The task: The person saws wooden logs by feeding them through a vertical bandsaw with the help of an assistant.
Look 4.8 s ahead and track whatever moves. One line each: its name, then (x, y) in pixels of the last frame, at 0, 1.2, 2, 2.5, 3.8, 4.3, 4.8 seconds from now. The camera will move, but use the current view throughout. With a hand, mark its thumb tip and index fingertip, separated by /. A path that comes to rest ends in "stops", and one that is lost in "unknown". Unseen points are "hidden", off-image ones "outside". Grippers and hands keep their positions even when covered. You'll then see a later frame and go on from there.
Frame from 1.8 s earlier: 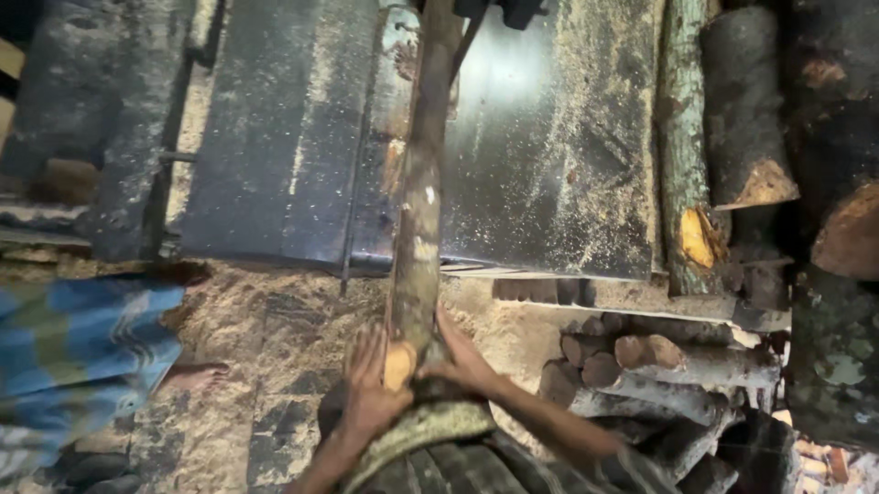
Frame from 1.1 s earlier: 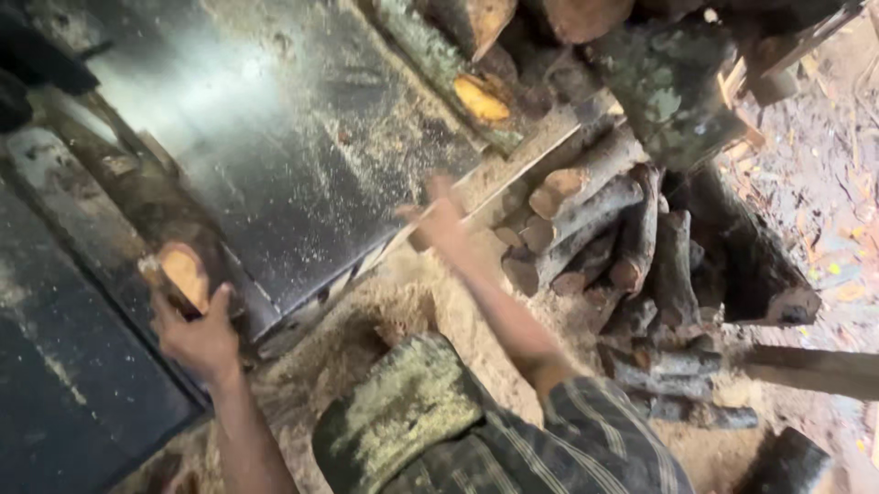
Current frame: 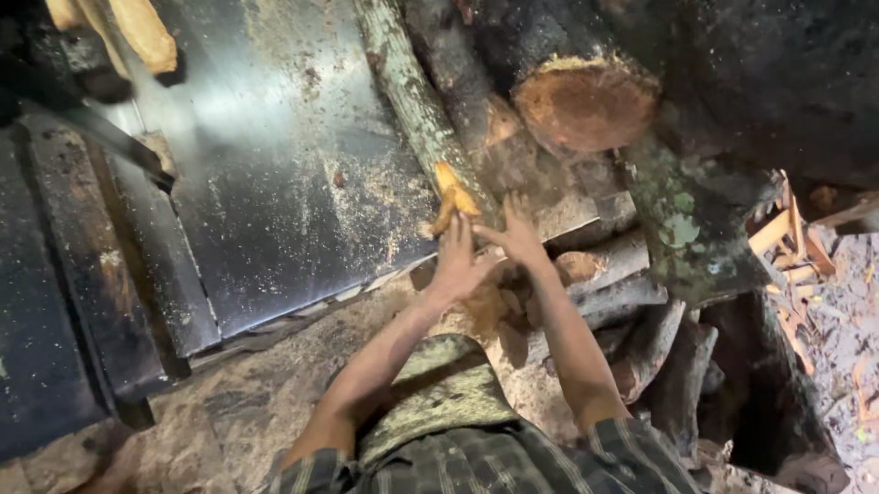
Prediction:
lichen-speckled log with orange cut patch: (416, 110) (293, 209) (297, 199) (274, 276) (208, 387) (146, 311) (93, 233)
left hand: (490, 250)/(457, 210) (393, 330)/(329, 287) (330, 316)/(326, 315) (336, 393)/(314, 358) outside (290, 481)/(268, 430) (225, 384)/(214, 351)
right hand: (469, 232)/(510, 192) (550, 191)/(630, 167) (456, 279)/(475, 246) (319, 387)/(329, 303) outside/(327, 453) (246, 468)/(265, 378) (200, 340)/(206, 281)

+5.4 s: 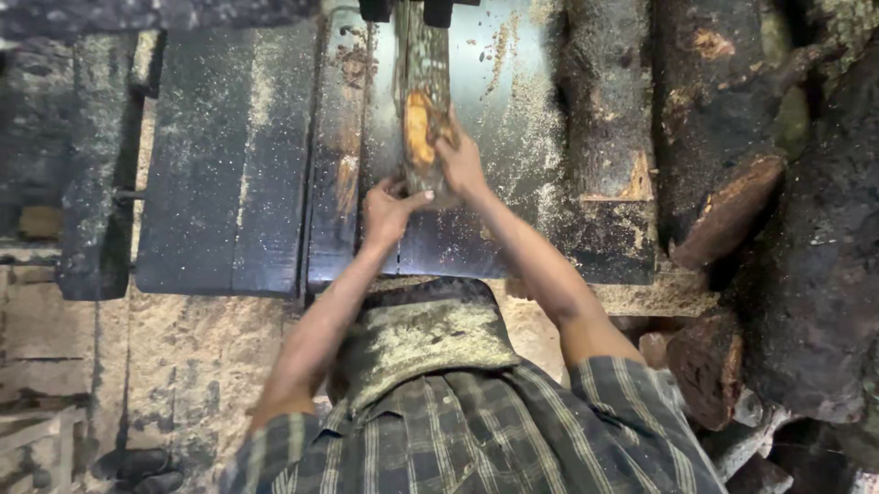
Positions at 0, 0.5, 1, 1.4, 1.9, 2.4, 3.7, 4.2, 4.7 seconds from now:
lichen-speckled log with orange cut patch: (424, 85) (437, 42) (437, 42) (451, 348) (415, 401) (414, 375) (427, 140) (440, 70) (440, 70)
left hand: (429, 204)/(410, 178) (399, 302)/(392, 290) (416, 380)/(416, 369) outside/(398, 450) outside outside/(383, 490) (421, 262)/(377, 193) (426, 267)/(388, 237) (390, 392)/(380, 369)
right hand: (439, 137)/(447, 109) (447, 208)/(448, 189) (493, 281)/(540, 233) (428, 493)/(475, 412) outside/(449, 488) outside/(453, 472) (427, 199)/(453, 162) (496, 165)/(470, 169) (546, 207)/(536, 195)

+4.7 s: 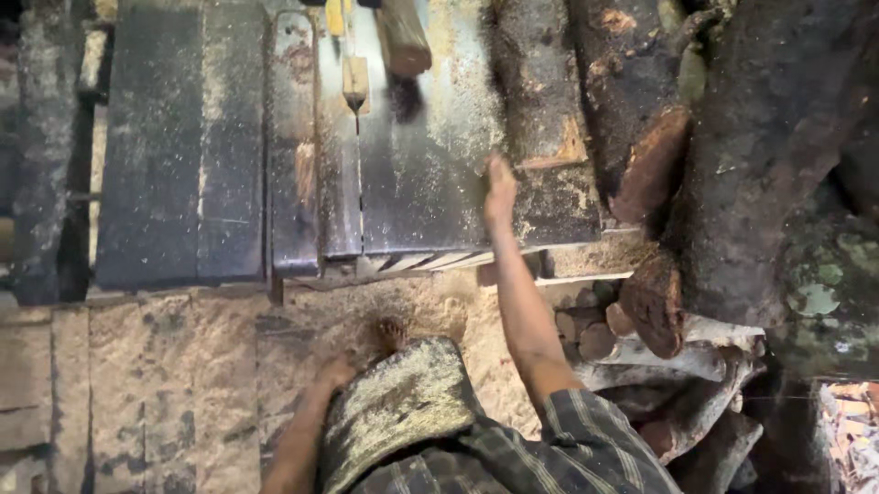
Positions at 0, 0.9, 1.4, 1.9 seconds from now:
lichen-speckled log with orange cut patch: (402, 34) (349, 357) (342, 233) (347, 139)
left hand: (367, 360)/(357, 342) outside/(355, 472) (374, 415)/(333, 361) (346, 252)/(314, 216)
right hand: (497, 159)/(488, 154) (347, 467)/(385, 382) (338, 335)/(375, 271) (393, 171)/(393, 166)

